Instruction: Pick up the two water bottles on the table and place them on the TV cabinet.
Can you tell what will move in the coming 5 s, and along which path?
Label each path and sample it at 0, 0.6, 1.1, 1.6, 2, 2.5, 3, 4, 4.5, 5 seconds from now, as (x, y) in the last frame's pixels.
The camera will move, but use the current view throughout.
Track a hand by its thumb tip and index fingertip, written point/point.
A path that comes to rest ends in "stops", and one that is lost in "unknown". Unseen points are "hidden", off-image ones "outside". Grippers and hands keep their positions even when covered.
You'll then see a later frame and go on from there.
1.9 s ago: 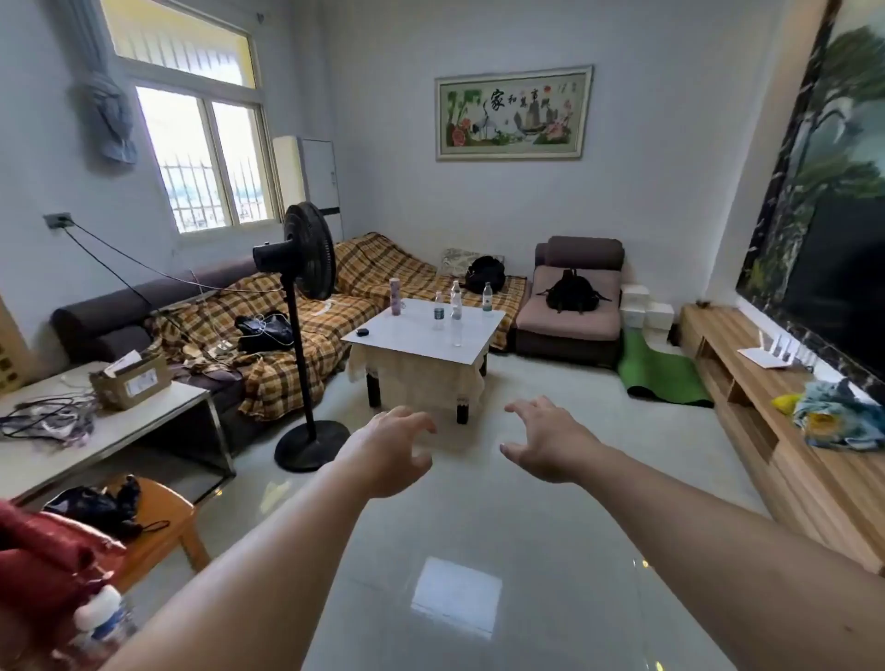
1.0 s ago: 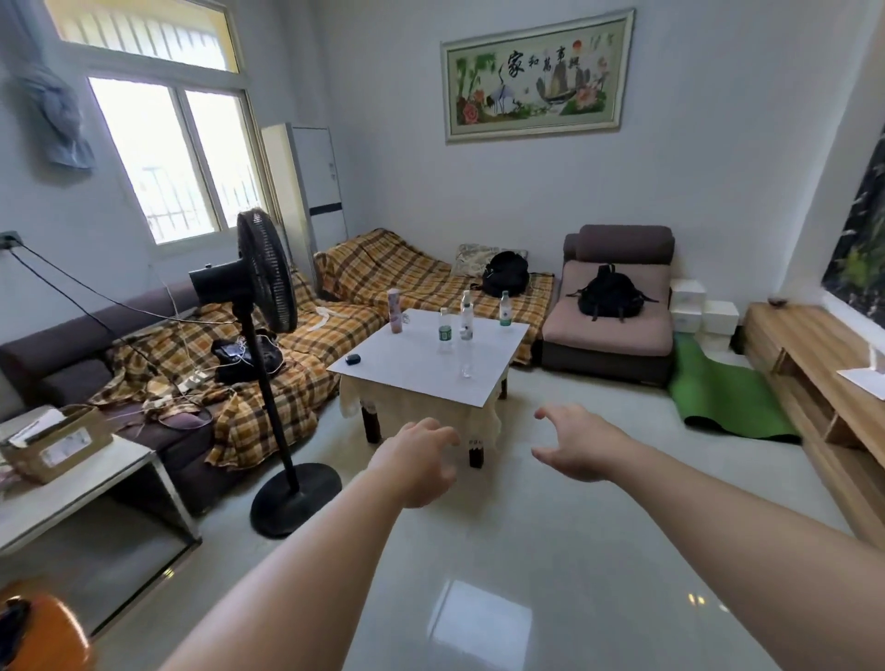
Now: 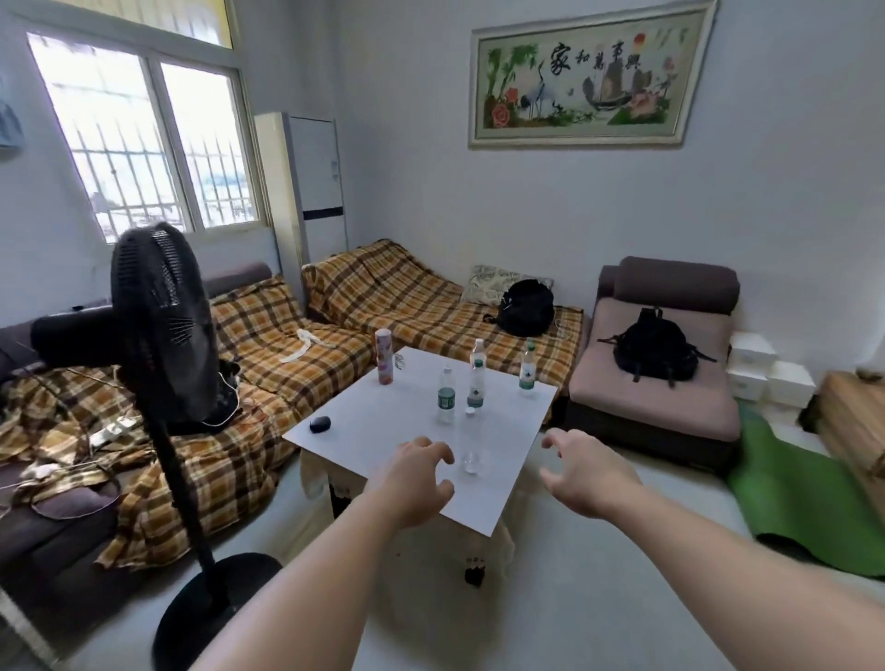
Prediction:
small water bottle with white-green cap and dark green label: (447, 397) (447, 397) (447, 397) (447, 397) (447, 397) (447, 397) (447, 397) (468, 397) (485, 373) (519, 335)
water bottle with green cap and green label: (476, 386) (476, 386) (476, 386) (476, 386) (476, 386) (476, 386) (476, 386) (481, 388) (515, 356) (543, 325)
left hand: (451, 477)/(455, 455) (548, 381)/(545, 373) (564, 340)/(561, 335) (513, 327)/(510, 324) (493, 331)/(488, 330) (488, 345)/(482, 345) (462, 362)/(448, 358) (474, 375)/(466, 375) (491, 345)/(487, 342) (524, 313)/(521, 311)
right hand: (538, 462)/(540, 436) (596, 376)/(592, 369) (608, 340)/(603, 335) (556, 322)/(552, 321) (519, 331)/(514, 331) (508, 346)/(502, 348) (484, 359)/(474, 358) (486, 375)/(482, 375) (505, 337)/(513, 334) (543, 310)/(547, 307)

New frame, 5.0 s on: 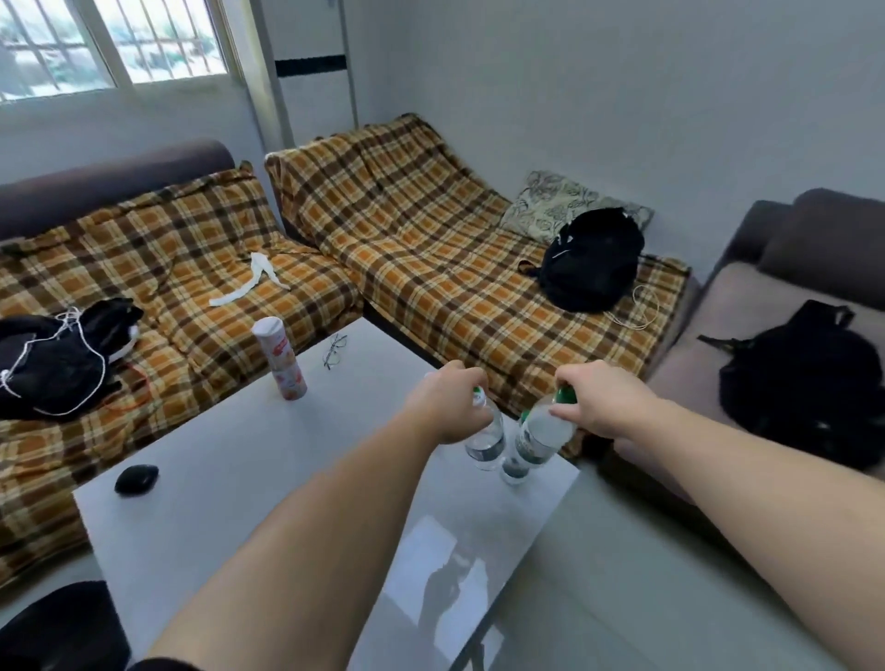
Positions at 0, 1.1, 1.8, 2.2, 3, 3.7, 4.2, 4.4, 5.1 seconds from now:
small water bottle with white-green cap and dark green label: (483, 432) outside hidden hidden hidden hidden hidden hidden hidden

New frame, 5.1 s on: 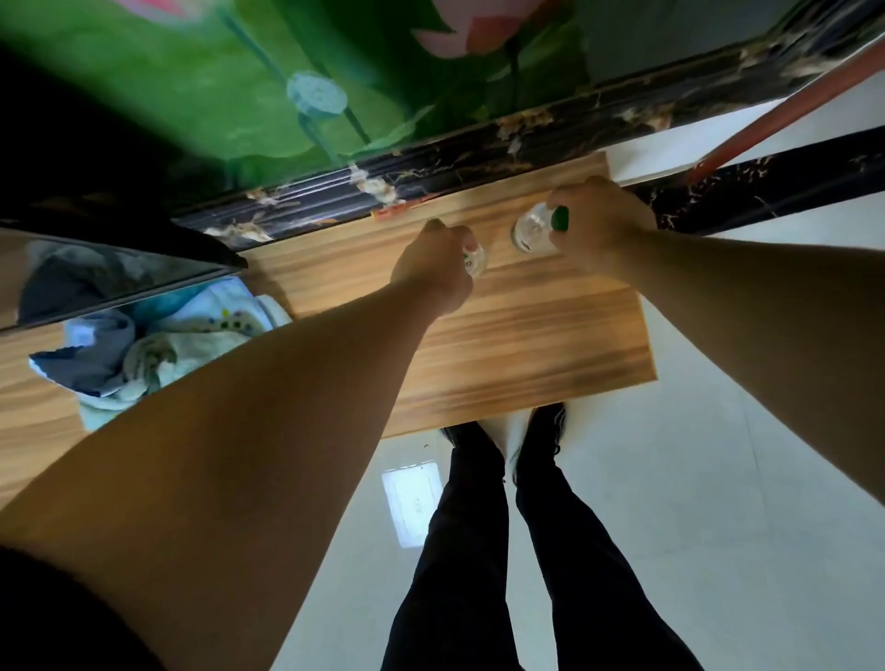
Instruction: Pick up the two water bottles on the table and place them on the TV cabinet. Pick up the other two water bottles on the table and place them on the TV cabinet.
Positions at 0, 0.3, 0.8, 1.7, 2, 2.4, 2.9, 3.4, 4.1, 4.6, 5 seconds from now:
left hand: (460, 270)/(473, 242) (470, 269)/(475, 223) (470, 292)/(469, 223) unknown
right hand: (553, 224)/(547, 195) (558, 222)/(541, 184) (555, 224)/(553, 169) unknown

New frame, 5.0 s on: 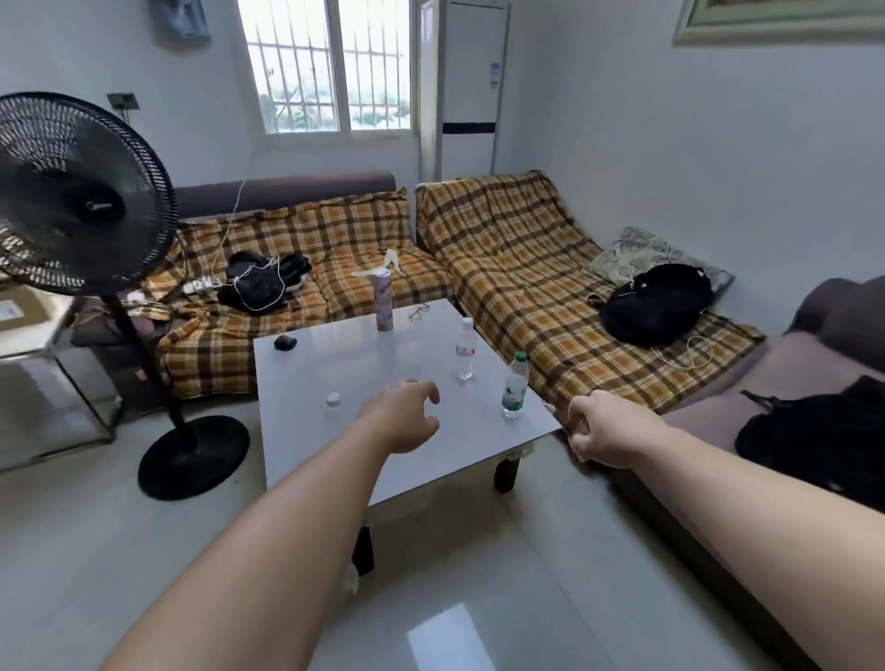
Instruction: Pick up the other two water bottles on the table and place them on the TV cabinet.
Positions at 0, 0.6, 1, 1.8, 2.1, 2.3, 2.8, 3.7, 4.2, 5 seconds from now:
water bottle with white cap and red label: (465, 350) (465, 350) (465, 350) (465, 350) (465, 350) (465, 350) (466, 352) (473, 364) (454, 379) (448, 311)
water bottle with green cap and green label: (514, 386) (514, 386) (514, 386) (514, 386) (510, 384) (510, 386) (497, 356) (490, 366) (492, 365) (512, 318)
left hand: (434, 412)/(437, 395) (453, 340)/(457, 333) (484, 332)/(486, 328) (475, 330)/(477, 329) (467, 330)/(469, 330) (462, 329)/(464, 329) (463, 323)/(463, 321) (470, 332)/(471, 331) (452, 344)/(455, 342) (467, 270)/(464, 267)
right hand: (570, 435)/(569, 421) (543, 361)/(544, 354) (554, 337)/(555, 332) (516, 351)/(515, 345) (517, 357)/(514, 358) (520, 359)/(517, 360) (503, 334)/(502, 333) (490, 345)/(489, 340) (504, 346)/(493, 344) (513, 291)/(518, 285)

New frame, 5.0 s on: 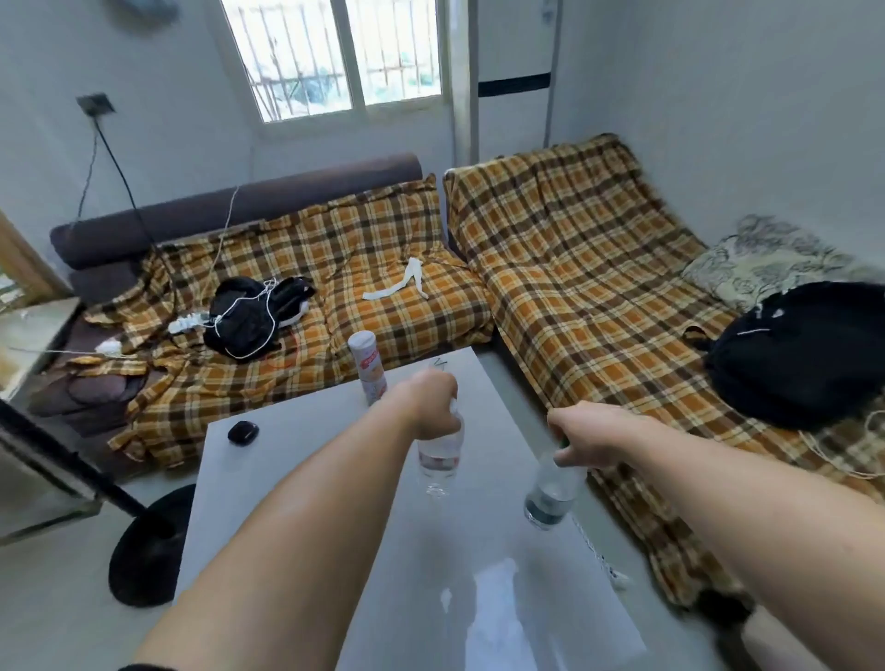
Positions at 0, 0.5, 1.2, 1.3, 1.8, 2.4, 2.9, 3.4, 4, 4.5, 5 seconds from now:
water bottle with white cap and red label: (440, 448) (647, 463) outside hidden hidden hidden hidden hidden hidden hidden hidden
water bottle with green cap and green label: (552, 491) (822, 559) hidden hidden hidden hidden hidden hidden hidden hidden hidden
left hand: (459, 414)/(456, 399) (692, 435)/(698, 422) unknown
right hand: (553, 456)/(563, 441) (821, 498)/(856, 492) unknown

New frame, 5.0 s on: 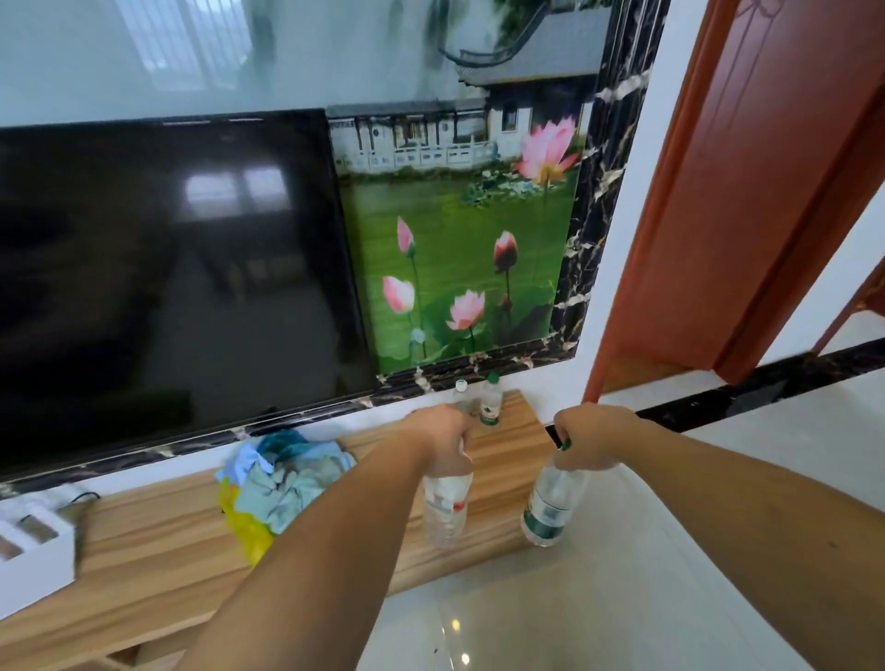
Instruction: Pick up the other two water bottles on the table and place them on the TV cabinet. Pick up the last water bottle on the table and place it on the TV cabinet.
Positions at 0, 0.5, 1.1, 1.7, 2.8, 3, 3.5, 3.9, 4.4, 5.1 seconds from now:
water bottle with white cap and red label: (447, 504) (465, 423) (456, 381) (438, 413) (474, 421) (470, 412) (466, 407) (472, 411) (472, 411) (470, 382)
water bottle with green cap and green label: (552, 501) (560, 424) (508, 397) (477, 403) (501, 426) (497, 409) (497, 406) (498, 410) (498, 409) (502, 375)
left hand: (465, 461)/(462, 444) (463, 422)/(461, 408) (458, 394)/(457, 387) (439, 421)/(436, 415) (475, 425)/(472, 421) (474, 419)/(467, 415) (468, 413)/(464, 407) (466, 420)/(466, 410) (468, 423)/(468, 407) (474, 350)/(458, 338)
right hand: (551, 458)/(568, 448) (545, 414)/(558, 400) (510, 387)/(518, 379) (481, 398)/(488, 389) (497, 419)/(503, 410) (497, 407)/(502, 400) (502, 404)/(498, 394) (504, 406)/(502, 399) (503, 410)/(501, 397) (489, 349)/(478, 334)

